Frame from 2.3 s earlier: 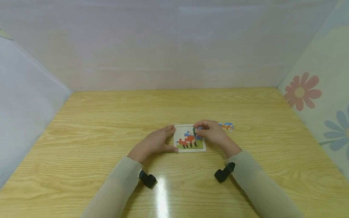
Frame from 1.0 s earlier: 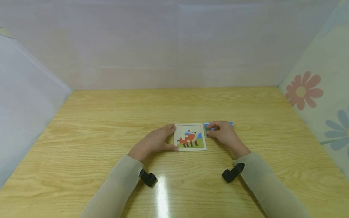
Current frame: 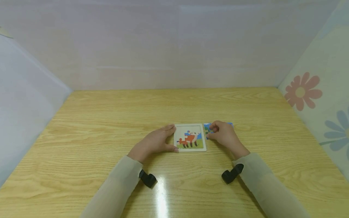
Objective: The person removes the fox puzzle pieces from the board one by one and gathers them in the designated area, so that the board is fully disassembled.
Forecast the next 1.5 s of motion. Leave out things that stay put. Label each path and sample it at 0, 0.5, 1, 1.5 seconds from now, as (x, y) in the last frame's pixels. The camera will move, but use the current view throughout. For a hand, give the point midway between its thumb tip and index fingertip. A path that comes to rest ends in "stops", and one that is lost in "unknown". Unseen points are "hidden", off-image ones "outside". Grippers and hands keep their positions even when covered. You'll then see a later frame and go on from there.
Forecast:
right hand: (204, 132) (200, 127) (190, 129) (182, 133)

